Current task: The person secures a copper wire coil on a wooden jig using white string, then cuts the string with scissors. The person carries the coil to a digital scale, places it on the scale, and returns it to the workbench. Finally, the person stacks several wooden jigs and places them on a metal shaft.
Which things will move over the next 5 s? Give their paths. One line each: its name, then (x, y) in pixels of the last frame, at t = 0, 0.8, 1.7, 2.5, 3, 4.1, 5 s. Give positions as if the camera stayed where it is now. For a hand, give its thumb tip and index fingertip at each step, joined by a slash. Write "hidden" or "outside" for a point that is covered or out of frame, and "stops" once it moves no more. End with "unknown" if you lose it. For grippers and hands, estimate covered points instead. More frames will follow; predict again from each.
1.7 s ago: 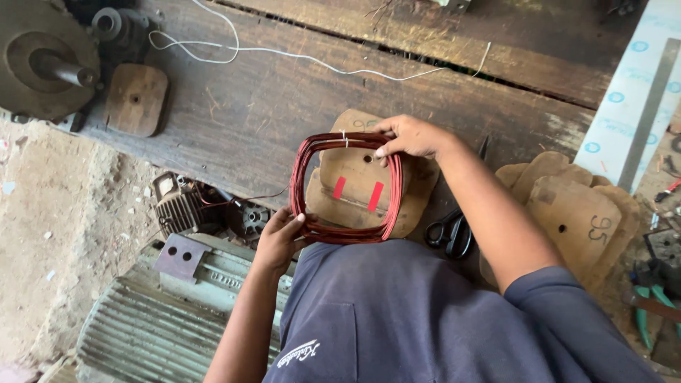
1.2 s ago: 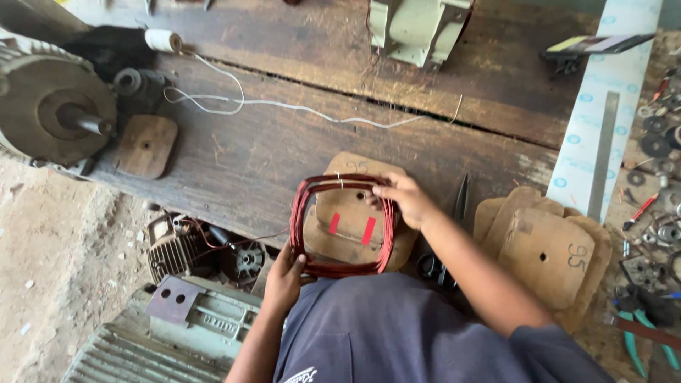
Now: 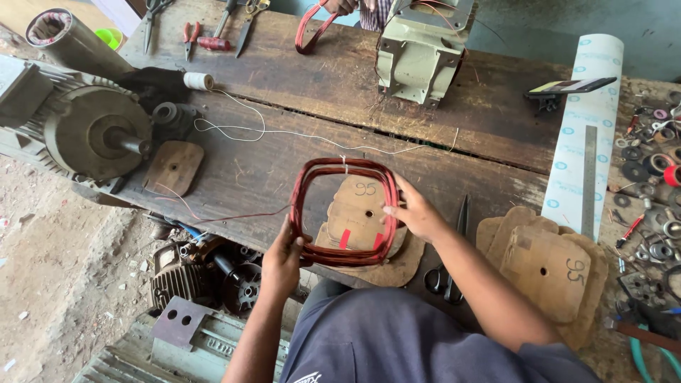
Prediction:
copper wire coil: (345, 212) (377, 226) (334, 173) (298, 92) (303, 94) (301, 105) (301, 105)
wooden jig with red tape: (368, 223) (368, 223) (368, 223) (368, 223) (368, 223) (372, 229) (374, 241)
white string: (282, 134) (282, 134) (282, 134) (282, 134) (280, 148) (274, 179) (274, 179)
left hand: (299, 239)/(289, 210) (331, 250)/(320, 219) (290, 181)/(286, 154) (278, 100)/(278, 90) (289, 161)/(276, 137) (341, 273)/(340, 214) (333, 269)/(339, 234)
right hand: (387, 209)/(391, 173) (419, 230)/(423, 190) (377, 190)/(386, 161) (328, 96)/(346, 82) (337, 101)/(354, 80) (391, 257)/(411, 225) (376, 290)/(406, 253)

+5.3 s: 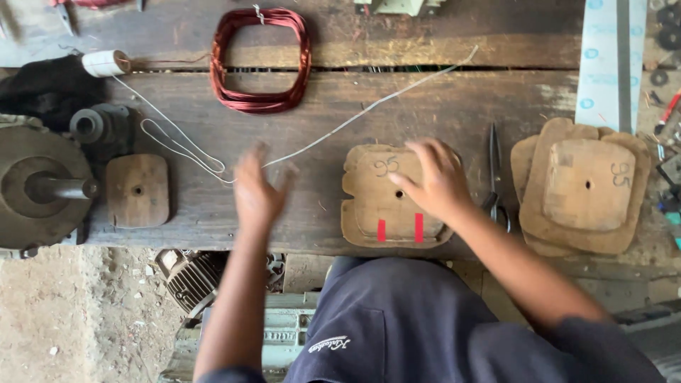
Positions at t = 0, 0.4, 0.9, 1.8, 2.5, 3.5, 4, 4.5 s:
copper wire coil: (260, 61) (263, 61) (268, 64) (434, 247) outside outside outside outside
left hand: (292, 169)/(265, 142) (241, 67)/(202, 56) (227, 64)/(206, 59) (367, 261)/(364, 232) outside outside outside outside
right hand: (390, 180)/(407, 143) (288, 62)/(319, 29) (301, 63)/(322, 39) (477, 233)/(475, 199) outside outside outside outside

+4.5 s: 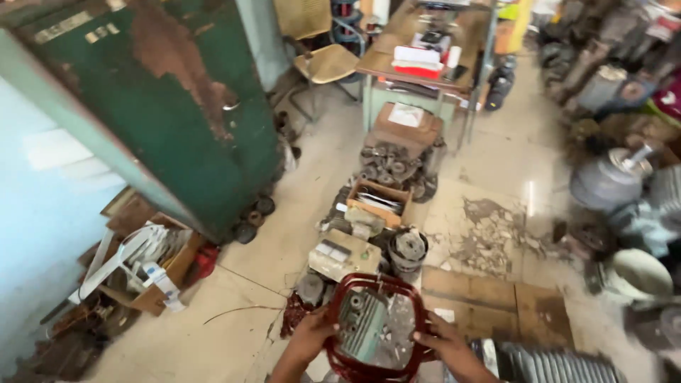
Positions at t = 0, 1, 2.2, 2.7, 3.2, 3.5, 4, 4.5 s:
copper wire coil: (376, 330) (290, 204) (350, 67) (392, 58) (409, 43) (414, 30) (427, 5) (439, 9)
left hand: (334, 331)/(337, 313) (261, 180)/(270, 172) (344, 50)/(352, 51) (387, 32)/(396, 35) (407, 19)/(418, 23) (414, 12)/(421, 16) outside (441, 0)/(445, 4)
right hand: (420, 335)/(421, 317) (317, 223)/(329, 217) (360, 79)/(370, 84) (388, 80)/(402, 86) (406, 61)/(416, 72) (412, 41)/(422, 53) (429, 9)/(438, 17) (437, 12)/(441, 21)

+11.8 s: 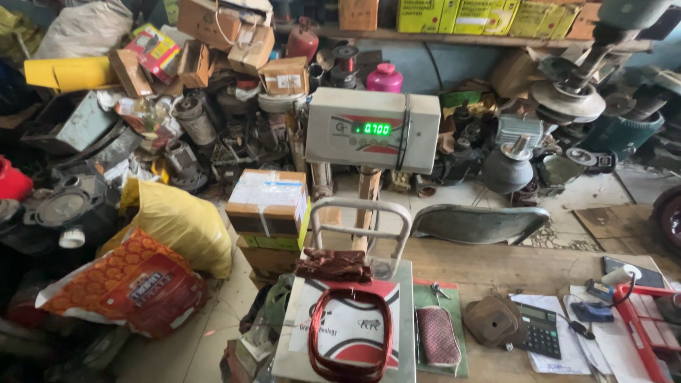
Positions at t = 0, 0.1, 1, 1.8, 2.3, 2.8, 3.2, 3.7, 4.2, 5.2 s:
copper wire coil: (350, 335) (350, 335) (354, 334) outside outside (449, 377) outside outside outside outside
right hand: (450, 370)/(461, 375) (454, 382)/outside (376, 313)/(382, 291) (371, 348)/(369, 330) (389, 350)/(389, 340) (495, 342)/(485, 333) (593, 368)/(574, 350) outside outside outside

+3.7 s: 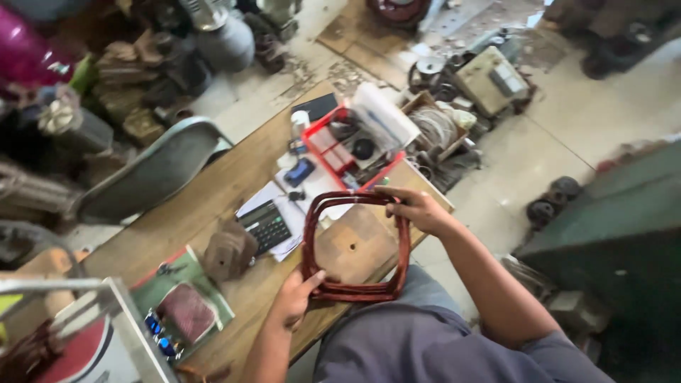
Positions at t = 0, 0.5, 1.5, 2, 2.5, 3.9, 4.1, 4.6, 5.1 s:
copper wire coil: (355, 247) (514, 197) (615, 68) (636, 19) outside outside outside outside outside
left hand: (323, 273)/(327, 270) (490, 192)/(489, 192) (603, 48)/(598, 51) (630, 4)/(624, 9) outside outside outside outside outside
right hand: (390, 209)/(378, 189) (571, 176)/(575, 156) outside outside outside outside outside outside outside

